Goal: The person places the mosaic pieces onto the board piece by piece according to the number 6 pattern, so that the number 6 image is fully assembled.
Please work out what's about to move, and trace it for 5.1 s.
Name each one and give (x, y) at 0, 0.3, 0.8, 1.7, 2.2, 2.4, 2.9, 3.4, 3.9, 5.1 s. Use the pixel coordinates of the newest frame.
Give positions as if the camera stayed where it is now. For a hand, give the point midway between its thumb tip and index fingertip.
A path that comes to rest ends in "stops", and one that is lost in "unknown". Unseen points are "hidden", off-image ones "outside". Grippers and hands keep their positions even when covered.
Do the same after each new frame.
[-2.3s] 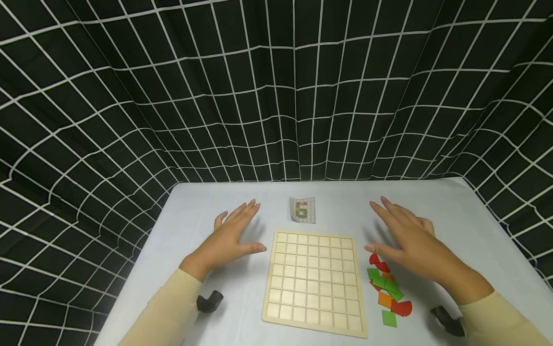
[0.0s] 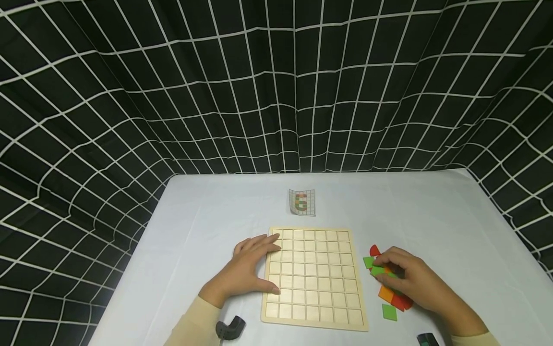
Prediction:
green square tile: (377, 271) (377, 270) (377, 266) (378, 265) (377, 259) (375, 258) (365, 260) (354, 257) (339, 249) (318, 240)
right hand: (380, 273) (380, 272) (380, 269) (381, 269) (380, 263) (378, 263) (369, 265) (357, 261) (343, 252) (323, 243)

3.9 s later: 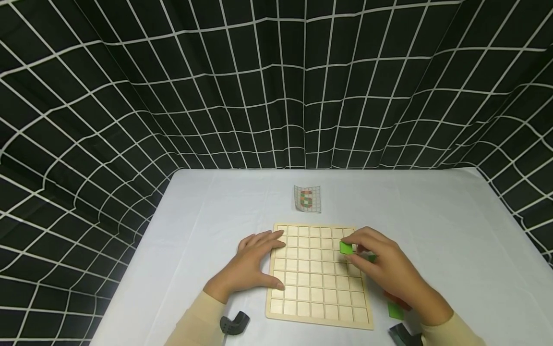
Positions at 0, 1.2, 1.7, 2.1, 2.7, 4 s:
green square tile: (347, 248) (324, 238) (320, 238) (316, 240) stops
right hand: (350, 251) (329, 241) (325, 240) stops

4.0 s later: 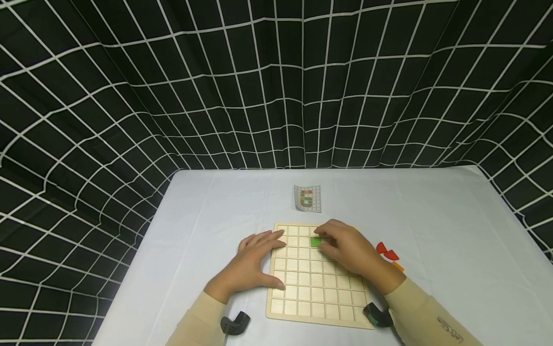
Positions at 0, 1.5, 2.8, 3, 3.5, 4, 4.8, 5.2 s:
right hand: (323, 240) (366, 222) (383, 237) (384, 239) (383, 244) (383, 245) (392, 242) (392, 243)

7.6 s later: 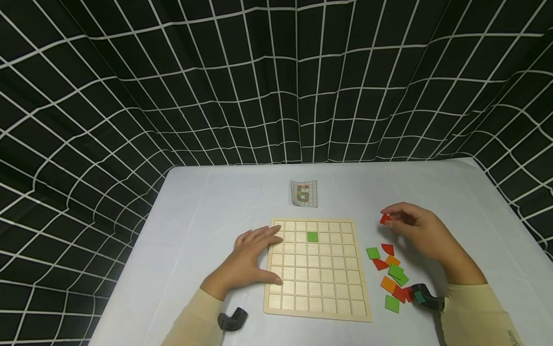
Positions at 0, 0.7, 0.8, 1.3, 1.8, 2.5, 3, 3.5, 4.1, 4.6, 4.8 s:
red quarter-circle tile: (385, 219) (378, 218) (376, 218) (367, 219) (355, 224) (335, 233) (330, 234) (327, 236) stops
right hand: (391, 218) (384, 217) (383, 217) (373, 218) (359, 223) (340, 232) (335, 232) (335, 235) (332, 234) stops

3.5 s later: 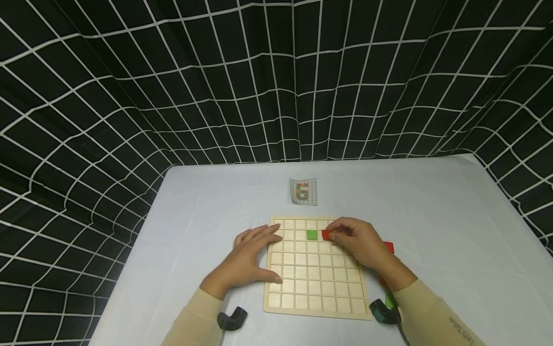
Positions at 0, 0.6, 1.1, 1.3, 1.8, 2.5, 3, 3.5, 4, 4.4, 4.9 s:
right hand: (334, 233) (331, 233) (329, 234) (329, 233) (330, 231) (348, 217) (359, 214) (370, 218) (380, 228) (378, 238) (374, 251)

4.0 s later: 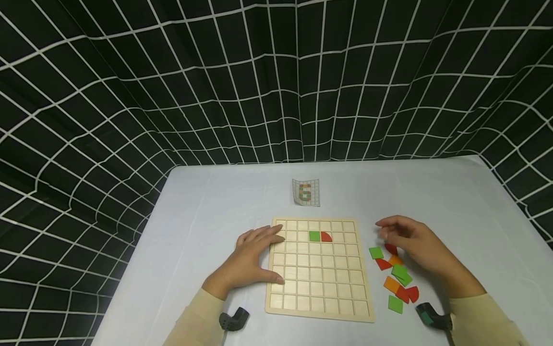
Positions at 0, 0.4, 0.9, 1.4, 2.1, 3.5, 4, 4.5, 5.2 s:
green square tile: (376, 253) (376, 253) (376, 253) (375, 251) (380, 246) (367, 246) (355, 251) (342, 254) (318, 257)
right hand: (383, 230) (381, 240) (377, 253) (378, 252) (378, 245) (372, 242) (360, 248) (346, 253) (324, 255)

